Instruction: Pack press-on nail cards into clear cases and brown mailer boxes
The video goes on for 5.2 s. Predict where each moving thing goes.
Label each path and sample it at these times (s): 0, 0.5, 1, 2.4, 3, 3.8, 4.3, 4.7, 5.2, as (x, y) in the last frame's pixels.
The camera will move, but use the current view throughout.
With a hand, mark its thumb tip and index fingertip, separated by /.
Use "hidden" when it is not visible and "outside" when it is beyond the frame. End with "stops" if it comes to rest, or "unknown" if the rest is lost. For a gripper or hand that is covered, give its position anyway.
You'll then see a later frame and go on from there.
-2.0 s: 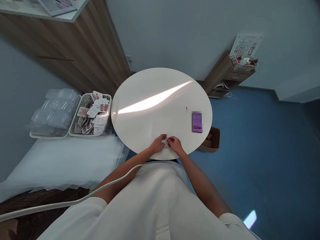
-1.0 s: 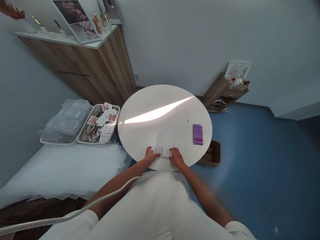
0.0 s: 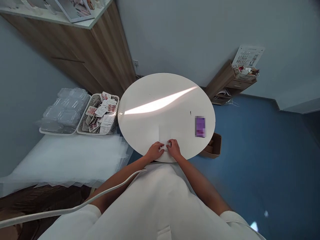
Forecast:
nail case in white foam wrap: (165, 145) (165, 141) (165, 148) (165, 140) (164, 139) (127, 127) stops
left hand: (163, 150)/(165, 146) (163, 149)/(166, 142) (161, 160)/(166, 148) (161, 142)/(159, 137) (160, 146)/(158, 137) (123, 135)/(122, 128) (124, 134)/(122, 128) (123, 145)/(120, 140) (113, 179)/(111, 173)
right hand: (168, 145)/(168, 142) (166, 154)/(165, 143) (169, 161)/(166, 152) (170, 147)/(169, 139) (167, 146)/(167, 138) (129, 133)/(132, 126) (130, 134)/(132, 125) (143, 134)/(144, 129) (141, 153)/(139, 152)

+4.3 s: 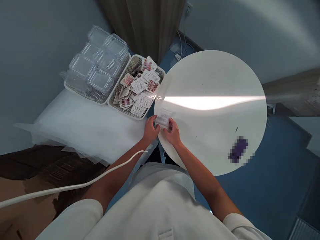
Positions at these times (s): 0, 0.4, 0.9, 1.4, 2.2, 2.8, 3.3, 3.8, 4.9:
brown cardboard mailer box: (22, 203) (22, 203) (22, 203) (22, 203) outside (14, 208) (29, 216) (179, 167) (198, 140)
left hand: (157, 125)/(157, 116) (156, 142)/(153, 133) (147, 189)/(143, 176) outside outside outside outside (154, 192)/(153, 175) (183, 144)/(181, 136)
right hand: (164, 129)/(168, 118) (184, 142)/(185, 134) (179, 169)/(176, 164) (105, 199)/(104, 184) outside outside outside (217, 200)/(217, 175) (215, 160)/(219, 152)

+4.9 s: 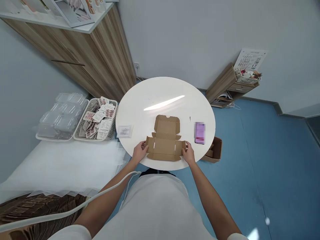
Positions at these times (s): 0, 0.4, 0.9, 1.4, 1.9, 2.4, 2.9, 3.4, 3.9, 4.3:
left hand: (147, 146)/(146, 141) (152, 157)/(149, 144) (154, 158)/(157, 155) (155, 151)/(159, 150) (159, 149)/(162, 139) (159, 150)/(163, 137) (157, 152)/(160, 138) (147, 148)/(145, 139) (144, 147)/(145, 142) (151, 149)/(149, 143)
right hand: (184, 149)/(186, 142) (183, 148)/(188, 141) (179, 128)/(182, 126) (179, 126)/(179, 129) (179, 130)/(180, 133) (174, 141)/(178, 129) (172, 153)/(172, 137) (170, 155)/(171, 139) (169, 156)/(171, 139) (167, 156)/(169, 139)

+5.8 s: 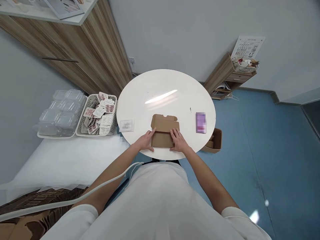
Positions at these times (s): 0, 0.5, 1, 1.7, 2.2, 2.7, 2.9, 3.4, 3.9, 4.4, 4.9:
nail case in white foam wrap: (126, 125) (126, 125) (126, 125) (126, 125) (126, 125) (126, 125) (126, 125) (126, 125) (127, 126) (131, 130) (156, 129)
brown cardboard mailer box: (164, 132) (165, 132) (165, 132) (168, 133) (169, 129) (172, 124) stops
left hand: (154, 152)/(155, 129) (155, 151)/(157, 130) (157, 152)/(158, 131) (157, 145)/(156, 137) (160, 143)/(158, 137) (166, 139)/(160, 131) (163, 139)/(155, 132) (125, 135)/(119, 131) (124, 132)/(122, 127) (127, 132)/(127, 130) (152, 132)/(151, 130)
right hand: (170, 151)/(171, 130) (179, 139)/(187, 131) (175, 139)/(175, 137) (178, 142)/(177, 141) (179, 142)/(179, 138) (180, 138)/(182, 132) (183, 137)/(186, 130) (147, 136)/(147, 132) (130, 128)/(133, 124) (135, 130)/(137, 127) (161, 132)/(162, 128)

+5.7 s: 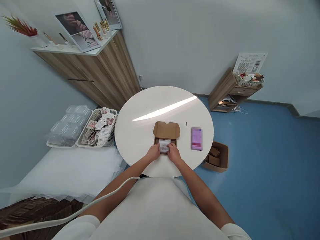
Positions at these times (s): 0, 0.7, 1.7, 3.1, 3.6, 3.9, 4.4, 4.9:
brown cardboard mailer box: (166, 137) (166, 137) (163, 139) (163, 148) (163, 147) (163, 147) (164, 144) (164, 142)
left hand: (159, 151)/(161, 149) (149, 129)/(153, 133) (145, 132)/(153, 134) (154, 151)/(151, 147) (152, 157)/(150, 148) (153, 161)/(152, 147) (155, 147)/(154, 142) (153, 143)/(153, 137)
right hand: (169, 152)/(166, 147) (182, 132)/(178, 135) (180, 135)/(174, 134) (174, 150)/(175, 146) (175, 156)/(176, 148) (172, 160)/(174, 148) (176, 142)/(175, 147) (176, 137)/(175, 142)

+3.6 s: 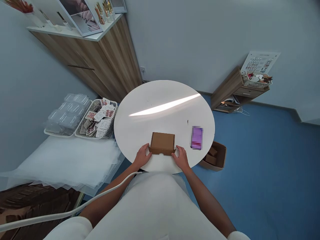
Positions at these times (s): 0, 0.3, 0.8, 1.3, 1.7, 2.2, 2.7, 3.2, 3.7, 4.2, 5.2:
brown cardboard mailer box: (162, 143) (162, 144) (164, 141) (163, 139) (163, 139) (162, 139) (162, 139) (161, 141) (156, 147) (155, 152) (176, 158)
left hand: (151, 153)/(150, 143) (151, 156)/(152, 143) (154, 143)/(154, 138) (152, 138)/(153, 133) (152, 139)/(153, 133) (151, 140)/(152, 134) (149, 135)/(150, 135) (151, 141)/(153, 140) (145, 154)/(146, 145) (144, 152)/(143, 147) (168, 153)/(167, 148)
right hand: (173, 154)/(176, 146) (171, 157)/(173, 146) (176, 140)/(174, 144) (176, 135)/(175, 140) (176, 136)/(174, 134) (175, 137)/(173, 135) (176, 136)/(174, 135) (172, 140)/(172, 137) (165, 157)/(168, 146) (165, 155)/(168, 152) (187, 162)/(187, 155)

